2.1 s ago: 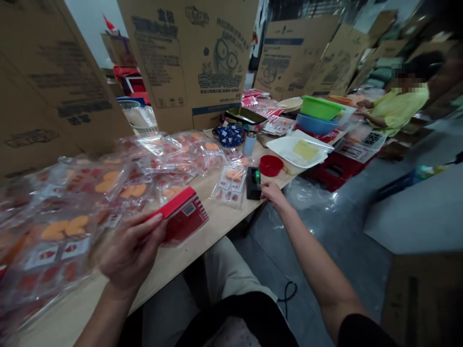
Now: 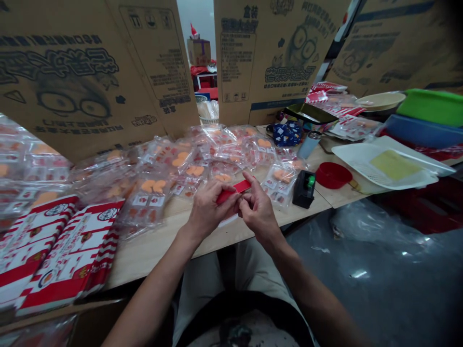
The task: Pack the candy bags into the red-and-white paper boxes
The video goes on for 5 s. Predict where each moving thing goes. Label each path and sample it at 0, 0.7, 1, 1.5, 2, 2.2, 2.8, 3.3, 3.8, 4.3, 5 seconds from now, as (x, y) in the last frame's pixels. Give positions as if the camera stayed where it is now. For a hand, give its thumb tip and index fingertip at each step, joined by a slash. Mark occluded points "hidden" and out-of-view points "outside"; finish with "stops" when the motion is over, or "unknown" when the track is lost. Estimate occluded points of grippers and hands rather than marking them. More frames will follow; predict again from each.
red-and-white paper box: (231, 196) (218, 217) (214, 218) (208, 217) (202, 213) (201, 210) (197, 219) stops
clear candy bag: (279, 183) (279, 183) (279, 183) (279, 183) (279, 179) (282, 177) (286, 171) (250, 187) (245, 214) (242, 235) (240, 260)
left hand: (236, 194)/(232, 193) (193, 237)/(205, 227) (226, 230)/(218, 211) (222, 242)/(216, 202) (219, 226)/(213, 198) (215, 224)/(211, 195) (253, 213)/(252, 211) (231, 189)/(232, 187) (238, 205)/(234, 199) (224, 210)/(225, 202) (227, 229)/(224, 218)
right hand: (236, 201)/(242, 173) (258, 209)/(252, 204) (217, 222)/(211, 208) (238, 210)/(236, 198) (266, 202)/(263, 184) (276, 196)/(270, 189) (283, 191)/(277, 180) (286, 193)/(279, 186) (252, 201)/(249, 182) (240, 206)/(239, 202) (243, 222)/(246, 213)

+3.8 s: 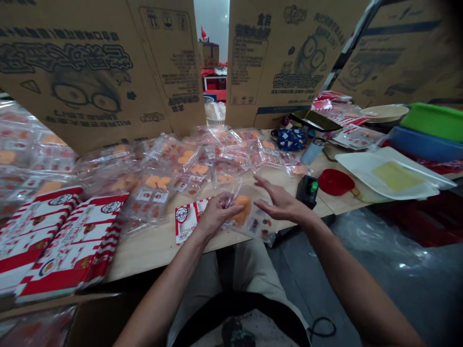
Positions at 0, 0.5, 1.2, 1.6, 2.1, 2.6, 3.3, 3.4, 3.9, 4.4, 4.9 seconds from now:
red-and-white paper box: (197, 218) (197, 218) (197, 218) (197, 218) (211, 215) (212, 212) (222, 224) (220, 225) (217, 225) (226, 223) (224, 219)
clear candy bag: (251, 215) (247, 235) (245, 260) (237, 253) (281, 217) (281, 215) (276, 235) (272, 233) (268, 226) hidden hidden
left hand: (244, 206)/(240, 200) (230, 209)/(231, 202) (233, 228)/(229, 217) (228, 216)/(225, 214) (225, 235)/(221, 193) (220, 237)/(207, 189) (230, 250)/(237, 207) (230, 251)/(239, 210) (189, 216)/(182, 206) (191, 214)/(194, 208) (184, 214)/(194, 209)
right hand: (257, 203)/(255, 184) (246, 207)/(244, 203) (248, 223)/(251, 215) (252, 225)/(245, 218) (273, 191)/(275, 191) (265, 179)/(270, 185) (253, 211)/(250, 208) (250, 213)/(249, 213) (290, 224)/(290, 219) (259, 219)/(251, 211) (250, 213)/(248, 211)

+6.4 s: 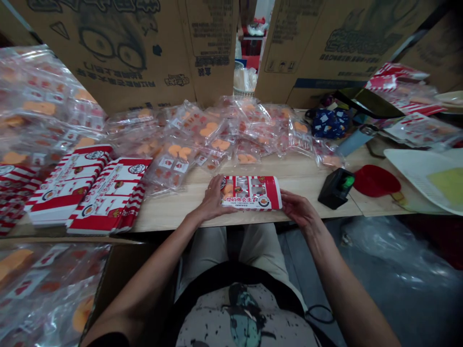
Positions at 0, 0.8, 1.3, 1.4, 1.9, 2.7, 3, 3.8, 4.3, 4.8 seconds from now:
red-and-white paper box: (250, 193) (240, 169) (234, 174) (234, 176) (235, 179) (234, 183) (234, 184) (242, 175) (230, 185) (235, 233)
left hand: (237, 212)/(224, 174) (239, 189)/(237, 172) (224, 172)/(206, 152) (223, 174)/(213, 159) (224, 174)/(225, 169) unknown
right hand: (280, 196)/(274, 190) (282, 173)/(272, 162) (256, 173)/(261, 154) (258, 174)/(259, 155) (264, 180)/(268, 159) (260, 177)/(250, 176) (261, 169)/(255, 172) (259, 174)/(251, 172) (248, 155)/(237, 149) (245, 194)/(240, 195)

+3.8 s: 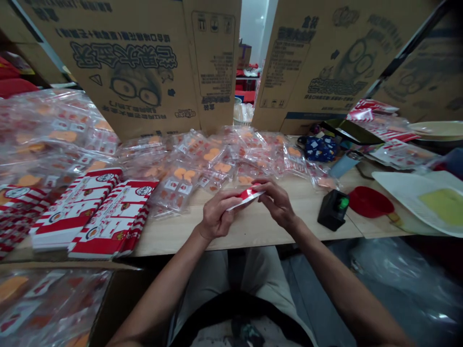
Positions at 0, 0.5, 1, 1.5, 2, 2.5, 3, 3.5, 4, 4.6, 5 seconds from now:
red-and-white paper box: (245, 199) (234, 208) (238, 257) (239, 258) (241, 257) (240, 258) (240, 264) (236, 255) (232, 211) (232, 214) (232, 216)
left hand: (231, 213)/(243, 203) (232, 177)/(232, 174) (236, 211)/(235, 210) (239, 225)/(238, 220) (230, 221)/(233, 215) (224, 231)/(231, 219) (224, 239)/(231, 244) (225, 247)/(224, 229) (224, 202)/(224, 186) (218, 203)/(220, 188) (216, 201)/(222, 193)
right hand: (260, 198)/(253, 195) (249, 179)/(240, 175) (247, 216)/(242, 217) (249, 227)/(242, 223) (255, 226)/(246, 222) (256, 229)/(249, 231) (257, 243)/(246, 238) (251, 249)/(238, 234) (248, 204)/(236, 191) (247, 202)/(236, 192) (249, 204)/(237, 195)

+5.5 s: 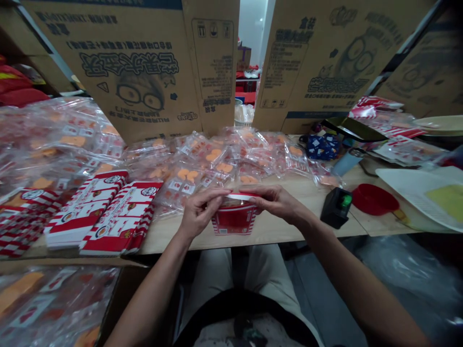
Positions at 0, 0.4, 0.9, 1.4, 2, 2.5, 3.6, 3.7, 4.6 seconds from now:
red-and-white paper box: (234, 213) (231, 217) (233, 217) (231, 216) (234, 215) (244, 211) (270, 203) stops
left hand: (220, 198)/(227, 196) (209, 207)/(218, 189) (214, 205)/(215, 200) (222, 203)/(224, 198) (223, 216)/(225, 204) (235, 211)/(241, 203) (263, 195)/(267, 191) (263, 196)/(267, 192) (261, 202)/(269, 199)
right hand: (248, 201)/(237, 194) (248, 202)/(239, 195) (248, 204)/(235, 197) (249, 206)/(237, 198) (255, 217)/(242, 198) (259, 210)/(250, 208) (337, 211)/(336, 212) unknown

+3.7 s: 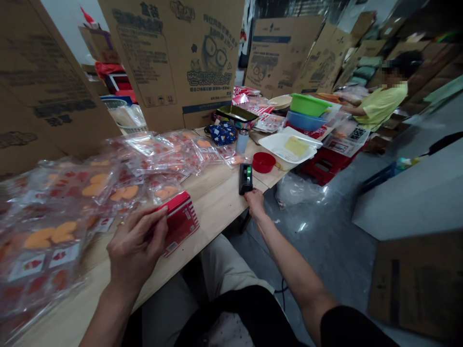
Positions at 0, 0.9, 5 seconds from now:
left hand: (165, 220)/(168, 213) (160, 232)/(169, 222) outside

